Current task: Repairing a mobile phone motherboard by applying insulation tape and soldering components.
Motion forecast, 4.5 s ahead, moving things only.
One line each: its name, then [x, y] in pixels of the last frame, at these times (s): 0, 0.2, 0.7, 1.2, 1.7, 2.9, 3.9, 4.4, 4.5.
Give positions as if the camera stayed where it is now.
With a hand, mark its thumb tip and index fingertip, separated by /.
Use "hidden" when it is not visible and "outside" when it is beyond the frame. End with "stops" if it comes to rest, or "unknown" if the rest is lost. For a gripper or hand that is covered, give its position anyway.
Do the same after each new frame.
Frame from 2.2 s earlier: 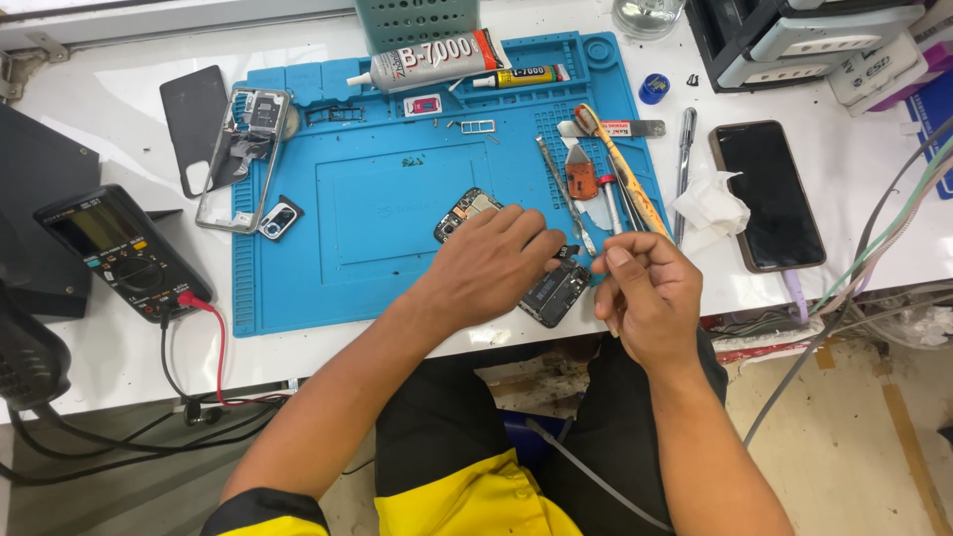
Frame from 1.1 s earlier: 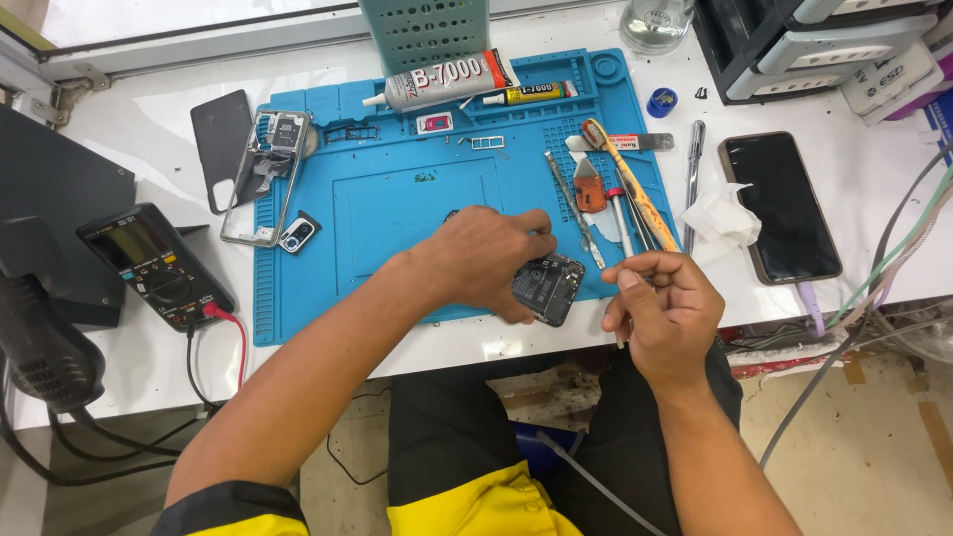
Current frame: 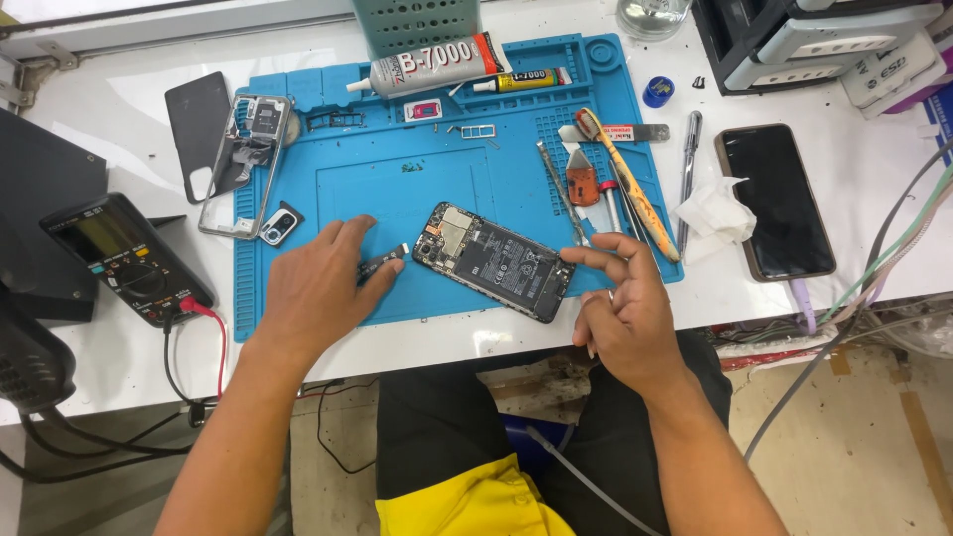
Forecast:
opened smartphone with exposed battery: [494, 262] [494, 262] [495, 260] [497, 238] [501, 230] [539, 262] [547, 285] stops
left hand: [396, 264]/[372, 223] [400, 265]/[372, 226] [453, 259]/[417, 233] [472, 213]/[451, 199] [533, 242]/[545, 190] [568, 307]/[613, 252] [559, 327]/[585, 203] [554, 333]/[596, 222] [552, 333]/[593, 225]
right hand: [597, 303]/[592, 246] [587, 305]/[588, 244] [537, 316]/[563, 245] [534, 312]/[571, 245] [541, 331]/[621, 269] [615, 400]/[701, 382] [592, 410]/[647, 389] [611, 408]/[636, 382] [620, 415]/[627, 365]

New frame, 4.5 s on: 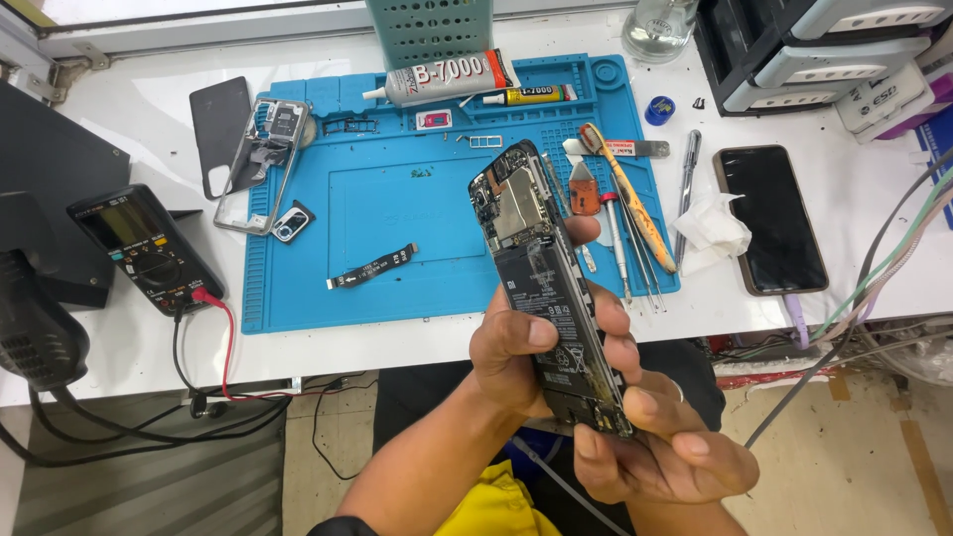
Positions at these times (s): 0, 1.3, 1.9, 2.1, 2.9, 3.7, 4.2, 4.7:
opened smartphone with exposed battery: [549, 289] [509, 251] [505, 273] [508, 272] [512, 274] [513, 271] [515, 268] [509, 262]
left hand: [553, 329]/[595, 230] [567, 281]/[532, 223] [558, 301]/[541, 232] [563, 298]/[547, 234] [568, 310]/[558, 248] [562, 309]/[555, 246] [564, 307]/[556, 245] [547, 290]/[539, 238]
right hand: [616, 418]/[624, 368] [615, 320]/[627, 285] [607, 313]/[592, 299] [599, 320]/[588, 308] [595, 328]/[599, 327] [596, 335]/[600, 328] [596, 331]/[600, 322] [560, 312]/[564, 278]

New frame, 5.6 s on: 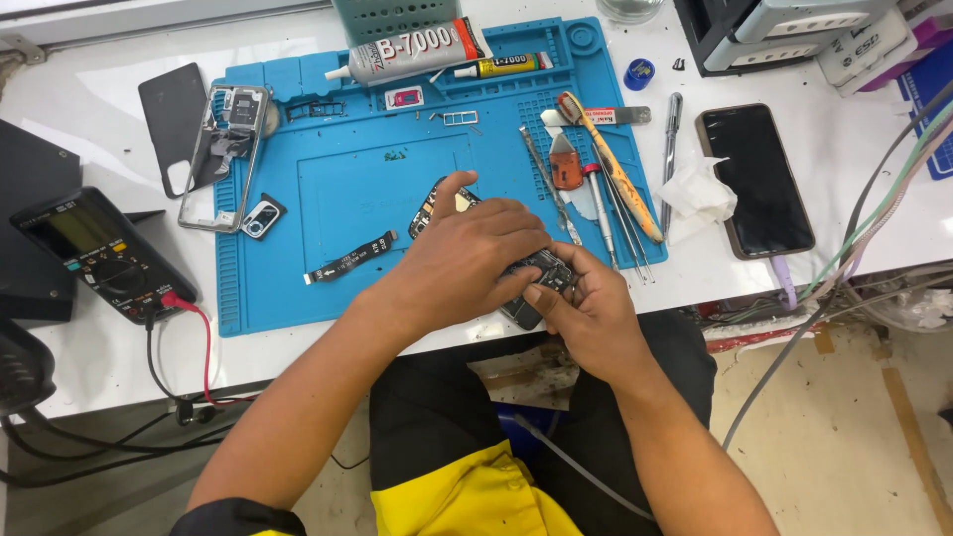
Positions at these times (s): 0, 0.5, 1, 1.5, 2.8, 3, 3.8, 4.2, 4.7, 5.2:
opened smartphone with exposed battery: [494, 256] [492, 252] [482, 241] [475, 235] stops
black flex ribbon cable: [351, 259] [351, 259] [351, 259] [351, 259] [370, 249] [368, 246] [340, 257] [350, 262] stops
left hand: [541, 272]/[547, 247] [510, 324]/[545, 244] [510, 319]/[537, 233] [498, 307]/[533, 233] [383, 259]/[375, 232] [373, 256]/[368, 237] [310, 282]/[327, 266] [299, 297]/[312, 281] [121, 288]/[113, 303] [265, 254]/[247, 285]
right hand: [531, 289]/[536, 246] [528, 284]/[545, 238] [537, 288]/[566, 234] [529, 408]/[535, 370] [627, 372]/[623, 349] [621, 364]/[618, 344] [623, 354]/[628, 357] [618, 358]/[625, 357] [619, 361]/[625, 362] [611, 367]/[616, 361]

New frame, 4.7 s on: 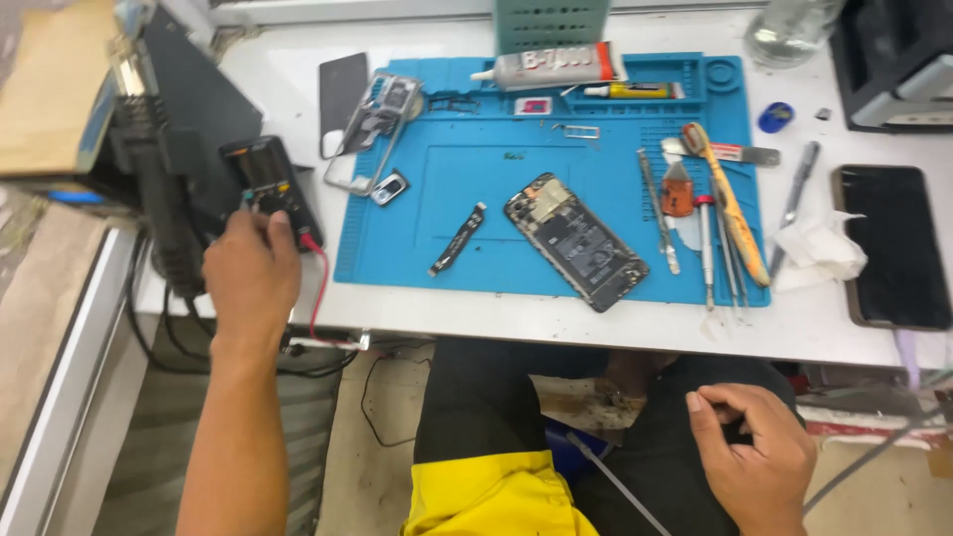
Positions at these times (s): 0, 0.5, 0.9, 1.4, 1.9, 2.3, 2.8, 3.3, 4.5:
black flex ribbon cable: [459, 240] [459, 240] [455, 242] [470, 221] [634, 268] [709, 258] [759, 268] [750, 235] [824, 192]
left hand: [278, 219]/[267, 230] [392, 215]/[369, 239] [480, 224]/[470, 199] [474, 225]/[470, 224] [672, 240]/[655, 241] [745, 218]/[736, 190] [684, 270]/[704, 274] [700, 276]/[711, 281] [719, 258]/[714, 259]
right hand: [700, 391]/[705, 394] [690, 397]/[696, 392] [689, 395]/[695, 391] [693, 392]/[698, 391] [708, 382]/[697, 378] [699, 295]/[678, 301] [844, 268]/[823, 269] [819, 166]/[802, 173] [889, 129]/[898, 135]

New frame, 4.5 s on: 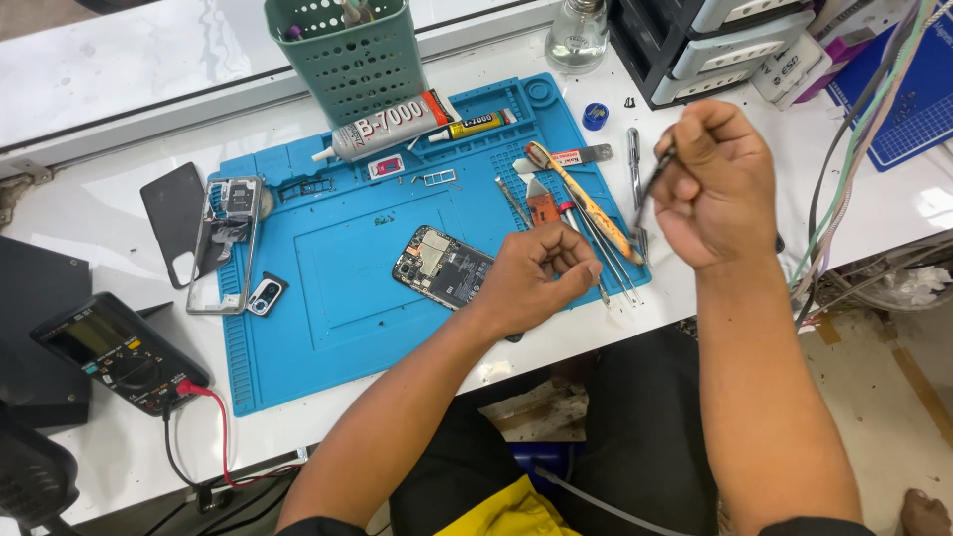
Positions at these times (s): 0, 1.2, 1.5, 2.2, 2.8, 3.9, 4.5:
orange toothbrush: [585, 201] [585, 201] [585, 201] [585, 201] [587, 204] [616, 204] [604, 288]
left hand: [596, 265]/[592, 266] [515, 243]/[527, 237] [521, 290]/[523, 280] [520, 357]/[528, 267] stops

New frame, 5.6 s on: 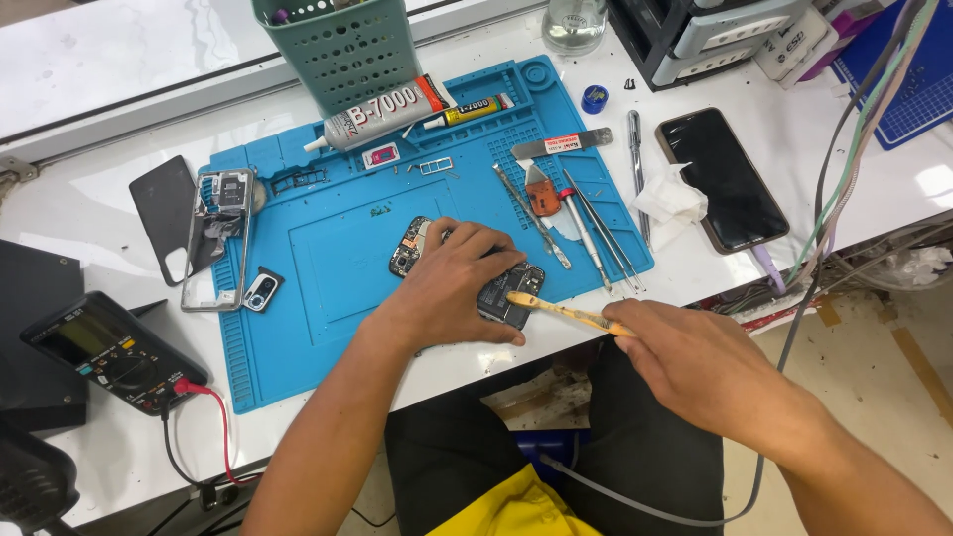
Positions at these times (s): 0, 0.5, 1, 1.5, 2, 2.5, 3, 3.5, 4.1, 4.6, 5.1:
orange toothbrush: [576, 316] [572, 313] [588, 295] [611, 276] [632, 210] [605, 184] [612, 180] [607, 189] stops
red-capped precision screwdriver: [587, 238] [587, 238] [587, 238] [587, 238] [587, 238] [587, 238] [587, 238] [580, 224] [549, 234] stops
right hand: [630, 334]/[614, 310] [630, 335]/[611, 314] [644, 325]/[624, 306] [661, 314]/[652, 286] [660, 257]/[663, 225] [627, 228]/[629, 205] [633, 226]/[633, 203] [601, 241]/[583, 216] [555, 260]/[525, 226] stops

